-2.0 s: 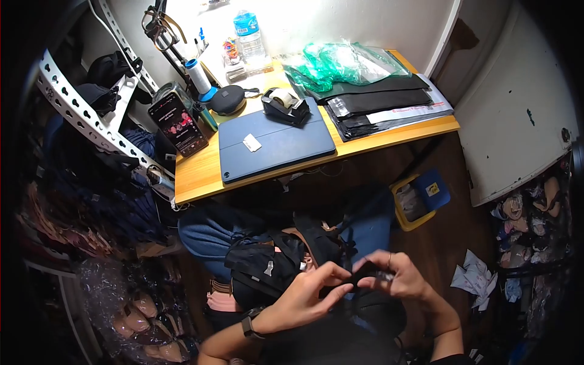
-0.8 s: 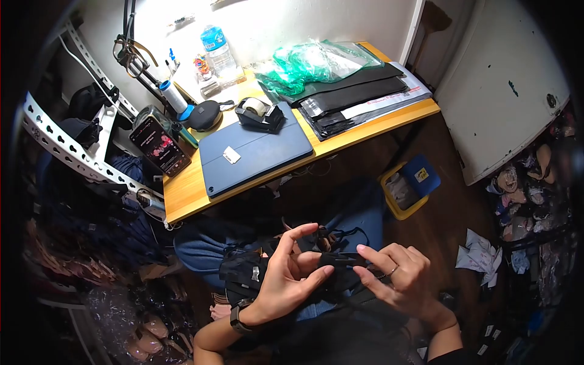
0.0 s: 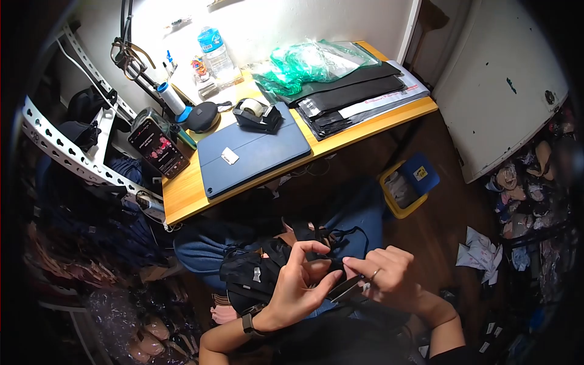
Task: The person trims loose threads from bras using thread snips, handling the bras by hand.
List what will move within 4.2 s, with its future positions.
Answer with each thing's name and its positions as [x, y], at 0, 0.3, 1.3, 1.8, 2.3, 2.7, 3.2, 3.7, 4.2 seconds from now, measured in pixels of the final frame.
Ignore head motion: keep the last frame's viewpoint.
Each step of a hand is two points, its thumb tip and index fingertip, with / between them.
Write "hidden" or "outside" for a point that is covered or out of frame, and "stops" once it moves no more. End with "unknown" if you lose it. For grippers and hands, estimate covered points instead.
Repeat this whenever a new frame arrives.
metal thread snips: [349, 289] [374, 260] hidden hidden hidden hidden [370, 264] [376, 271] [378, 265]
black bra: [338, 274] [345, 277] [345, 278] [345, 275] [372, 258] [374, 258] hidden hidden hidden
black bra: [304, 233] [304, 233] [304, 233] [304, 233] [314, 243] [312, 244] [344, 272] stops
left hand: [337, 274]/[325, 251] [337, 275]/[335, 255] [335, 272]/[329, 230] [338, 274]/[314, 220] [310, 214]/[309, 208] [293, 233]/[300, 219] [328, 264]/[316, 229] [331, 271]/[317, 246] [334, 269]/[330, 254]
right hand: [354, 270]/[352, 257] [350, 279]/[353, 268] [361, 278]/[361, 262] [354, 272]/[356, 255] [383, 255]/[384, 235] [384, 254]/[388, 231] [363, 270]/[367, 246] [359, 280]/[361, 255] [352, 277]/[353, 262]

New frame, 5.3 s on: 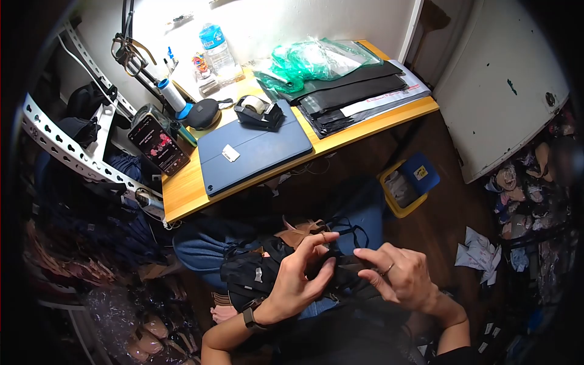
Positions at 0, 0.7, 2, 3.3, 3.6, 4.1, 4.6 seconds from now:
metal thread snips: hidden hidden hidden [366, 261] [381, 261] hidden hidden
black bra: [345, 273] [348, 273] [375, 256] hidden hidden hidden hidden
brown bra: [299, 234] [299, 234] [312, 244] [339, 259] [336, 253] [342, 263] [348, 262]
left hand: [332, 265]/[334, 235] [334, 268]/[338, 227] [290, 235]/[295, 229] [339, 269]/[326, 233] [340, 271]/[343, 255] [338, 262]/[346, 234] [339, 267]/[342, 226]
right hand: [359, 274]/[360, 250] [362, 276]/[362, 260] [388, 249]/[390, 230] [364, 271]/[366, 250] [361, 275]/[362, 245] [365, 278]/[363, 257] [366, 278]/[365, 259]

